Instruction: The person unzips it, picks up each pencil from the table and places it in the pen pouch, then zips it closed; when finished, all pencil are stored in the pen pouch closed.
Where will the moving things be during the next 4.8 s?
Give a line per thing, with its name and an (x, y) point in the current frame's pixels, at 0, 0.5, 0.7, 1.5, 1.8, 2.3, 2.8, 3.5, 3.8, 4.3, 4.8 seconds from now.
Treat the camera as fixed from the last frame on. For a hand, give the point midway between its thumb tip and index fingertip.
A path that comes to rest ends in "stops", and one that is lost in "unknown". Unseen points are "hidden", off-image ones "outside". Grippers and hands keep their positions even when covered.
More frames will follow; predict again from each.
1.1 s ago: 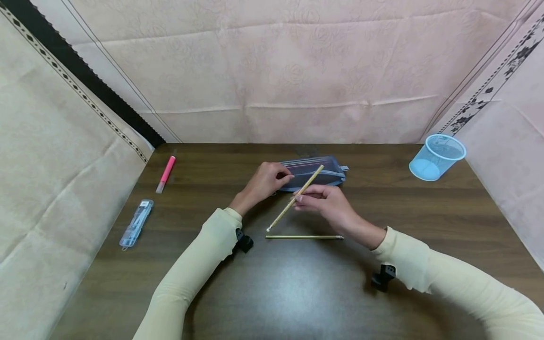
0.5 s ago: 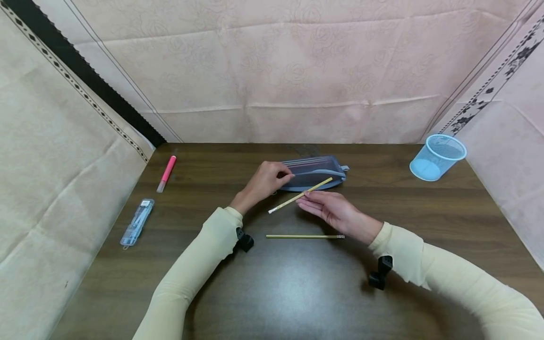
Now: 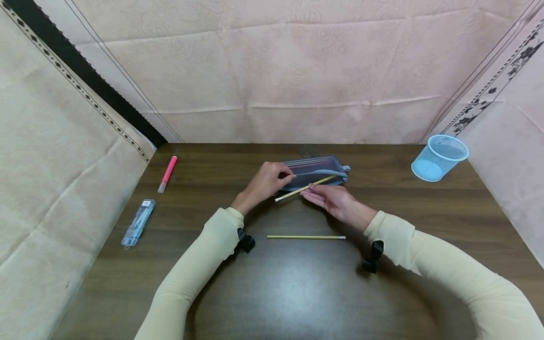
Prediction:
yellow pencil: (306, 237) (306, 237) (306, 237) (306, 237) (306, 237) (306, 237) (305, 238) (298, 229) (295, 216) (297, 200) (308, 192)
right hand: (306, 185) (310, 180) (309, 179) (298, 197) (293, 215) (303, 240) (303, 239) (296, 231) (295, 220) (297, 199) (308, 191)

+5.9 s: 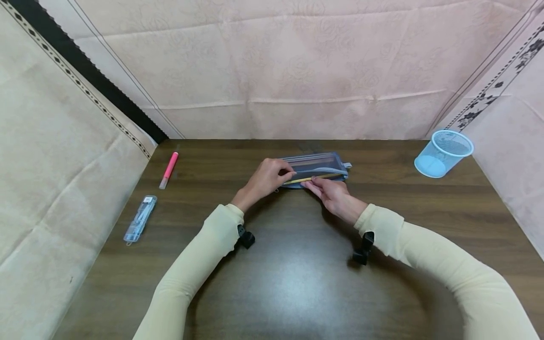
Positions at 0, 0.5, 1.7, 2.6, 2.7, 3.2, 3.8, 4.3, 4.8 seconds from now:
left hand: (293, 174) (293, 174) (271, 177) (272, 182) (272, 182) (274, 175) stops
right hand: (310, 177) (306, 184) (282, 197) (276, 192) (277, 191) (280, 178) (294, 170) (329, 168) unknown

